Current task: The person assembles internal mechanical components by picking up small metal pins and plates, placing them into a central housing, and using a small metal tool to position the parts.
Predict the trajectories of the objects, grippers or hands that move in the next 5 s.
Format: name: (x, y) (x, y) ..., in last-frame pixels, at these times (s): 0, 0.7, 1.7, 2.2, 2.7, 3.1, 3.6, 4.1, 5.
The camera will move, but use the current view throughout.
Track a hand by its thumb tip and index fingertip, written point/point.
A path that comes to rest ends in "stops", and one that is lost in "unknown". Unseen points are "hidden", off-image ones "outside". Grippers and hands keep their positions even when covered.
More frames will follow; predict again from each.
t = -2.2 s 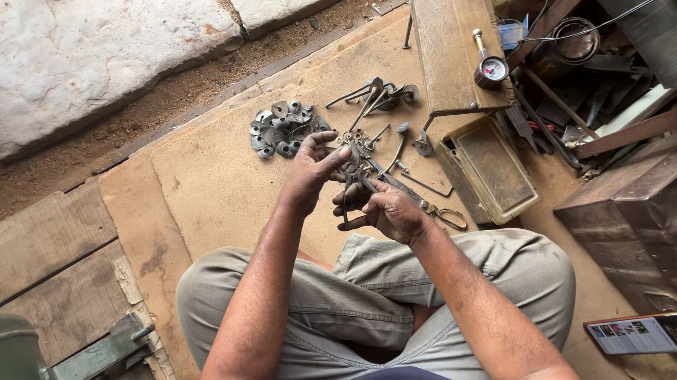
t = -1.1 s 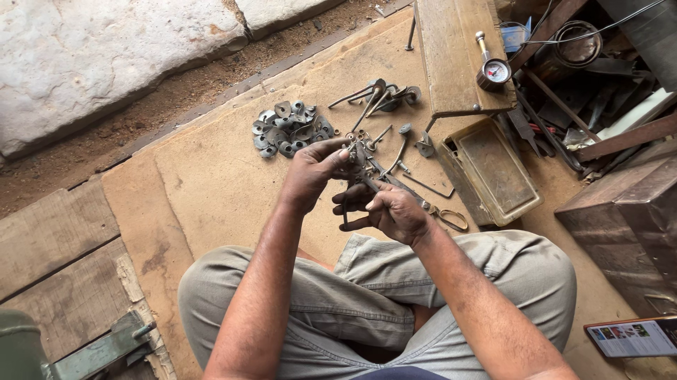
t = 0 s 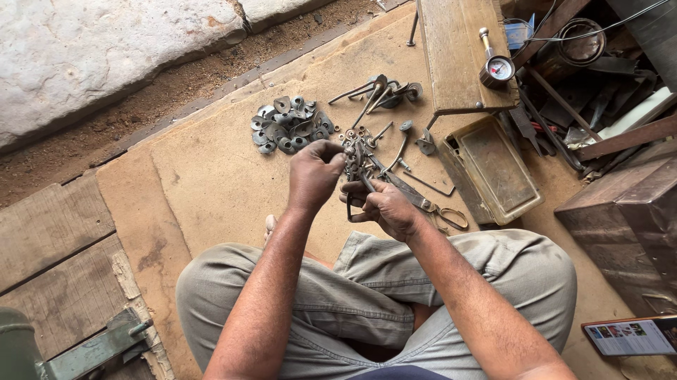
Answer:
left hand: (342, 154)/(344, 154) (342, 162)/(342, 163) (348, 162)/(346, 165) (340, 140)/(351, 155) (352, 147)/(356, 155) (346, 147)/(354, 157) (348, 148)/(354, 159) (348, 148)/(353, 163) (362, 171)/(380, 178)
right hand: (367, 206)/(345, 188) (366, 208)/(345, 192) (361, 198)/(351, 194) (371, 195)/(366, 194) (368, 197)/(357, 194) (369, 198)/(347, 195) (368, 199)/(343, 185) (369, 198)/(349, 197) (375, 185)/(365, 185)

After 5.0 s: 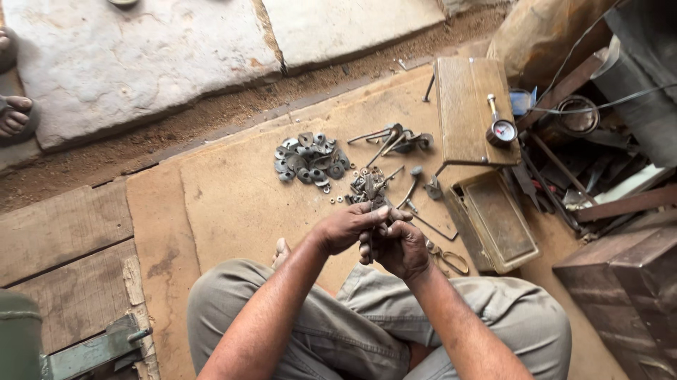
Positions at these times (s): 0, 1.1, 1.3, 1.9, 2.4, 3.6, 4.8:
dark metal plier-like tool: (378, 220) (340, 206) (348, 212) (352, 200) (350, 204) (358, 195) (362, 196)
small steel wrench: hidden (372, 240) (375, 245) (395, 220) (380, 200) (379, 213) (370, 210)
left hand: (380, 212)/(395, 221) (331, 182)/(345, 195) (341, 186)/(355, 197) (346, 184)/(361, 211) (348, 182)/(359, 211) (354, 181)/(363, 209) (358, 183)/(365, 212)
right hand: (390, 227)/(380, 226) (390, 245)/(382, 230) (392, 249)/(387, 239) (396, 211)/(393, 206) (376, 205)/(379, 187) (382, 202)/(373, 217) (375, 201)/(367, 214)

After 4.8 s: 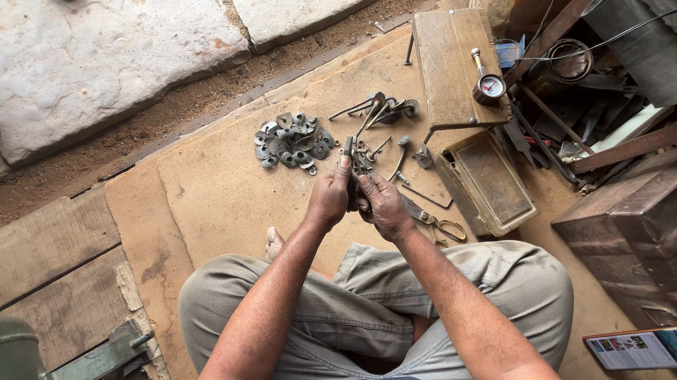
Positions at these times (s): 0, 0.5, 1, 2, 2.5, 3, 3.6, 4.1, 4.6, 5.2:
dark metal plier-like tool: (350, 172) (350, 172) (347, 171) (348, 176) (356, 191) (337, 179) (339, 173) (345, 175) stops
small steel wrench: (360, 186) (360, 184) (355, 184) (364, 184) (382, 173) (373, 202) (370, 183) (360, 183) (354, 184) (351, 189)
left hand: (344, 159)/(355, 188) (345, 158)/(355, 189) (340, 158)/(349, 187) (344, 162)/(352, 194) (357, 177)/(355, 210) (333, 164)/(344, 193) (338, 165)/(334, 187) (343, 168)/(341, 190) (341, 166)/(342, 189) (340, 162)/(342, 194)
right hand: (364, 176)/(357, 190) (363, 179)/(358, 189) (353, 199)/(355, 208) (360, 197)/(363, 192) (387, 175)/(383, 168) (371, 206)/(375, 204) (372, 182)/(361, 196) (363, 185)/(353, 196) (354, 187)/(349, 199) (343, 209)/(343, 217)

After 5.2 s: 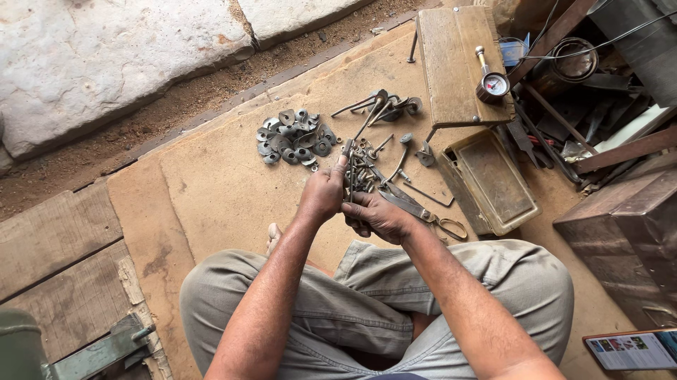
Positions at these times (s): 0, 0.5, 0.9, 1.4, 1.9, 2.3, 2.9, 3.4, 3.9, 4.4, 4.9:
dark metal plier-like tool: (347, 169) (347, 173) (359, 187) (359, 195) (341, 179) (337, 173) (338, 171) (337, 171) (341, 174) stops
small steel wrench: (352, 186) (356, 187) (384, 174) (394, 170) (405, 143) (402, 137) (391, 140) (373, 159) (369, 169) stops
left hand: (342, 158)/(343, 190) (344, 163)/(342, 194) (360, 178)/(354, 210) (365, 190)/(351, 217) (338, 165)/(347, 196) (323, 154)/(349, 179) (321, 154)/(349, 177) (322, 152)/(348, 178) (326, 155)/(355, 180) stops
right hand: (344, 205)/(344, 213) (348, 207)/(355, 208) (389, 175)/(387, 178) (408, 157)/(403, 154) (409, 153)/(414, 155) (407, 159)/(400, 155) (399, 169)/(388, 170) (395, 168)/(386, 160) (380, 177)/(375, 166) stops

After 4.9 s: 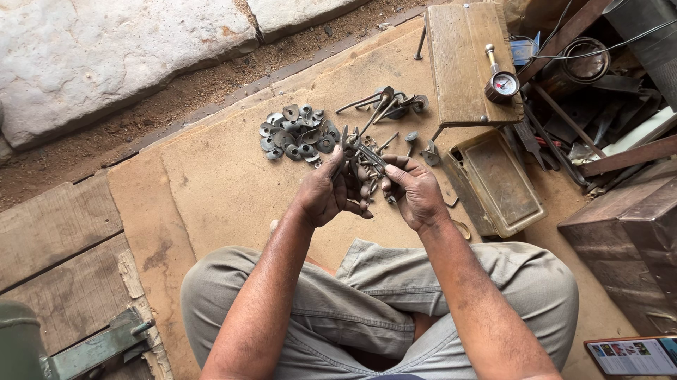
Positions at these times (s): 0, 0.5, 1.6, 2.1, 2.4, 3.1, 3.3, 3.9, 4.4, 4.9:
dark metal plier-like tool: (348, 166) (348, 166) (362, 178) (350, 174) (363, 175) (366, 164) (363, 174) stops
small steel wrench: (377, 160) (378, 160) (390, 159) (388, 192) (392, 213) stops
smartphone in orange case: (637, 355) (637, 355) (637, 355) (637, 355) (637, 355) outside outside outside stops
left hand: (333, 144)/(365, 173) (336, 147)/(363, 177) (359, 160)/(366, 197) (347, 154)/(359, 186) (360, 150)/(371, 185) (363, 139)/(378, 176) (360, 144)/(373, 181) (359, 158)/(374, 188) stops
right hand: (389, 167)/(384, 159) (392, 164)/(390, 157) (399, 157)/(394, 155) (395, 205)/(396, 194) (548, 204)/(556, 198) (652, 336)/outside (649, 329)/outside (662, 334)/outside (646, 322)/outside unknown

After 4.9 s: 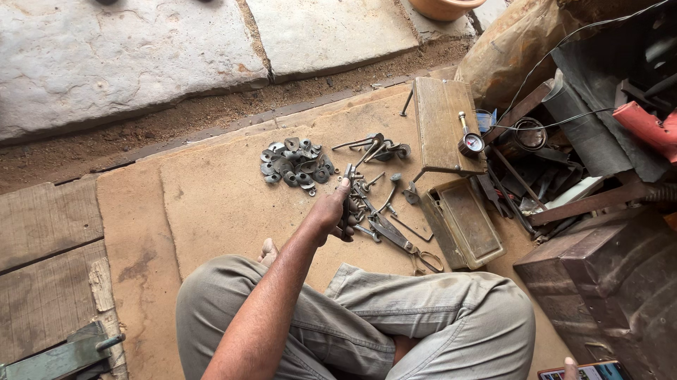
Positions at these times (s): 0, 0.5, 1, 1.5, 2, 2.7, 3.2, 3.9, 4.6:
dark metal plier-like tool: (347, 198) (348, 199) (346, 198) (345, 198) (346, 198) (345, 198) (344, 198) (330, 193) (321, 185)
smartphone in orange case: (584, 374) (585, 374) (583, 374) (584, 375) (584, 375) (581, 375) (580, 375) (563, 363) (563, 363)
left hand: (345, 181)/(353, 211) (345, 180)/(353, 211) (344, 180)/(353, 210) (344, 179)/(352, 209) (344, 180)/(353, 210) (343, 180)/(352, 211) (341, 180)/(351, 211) (327, 182)/(340, 203) (317, 176)/(330, 195)

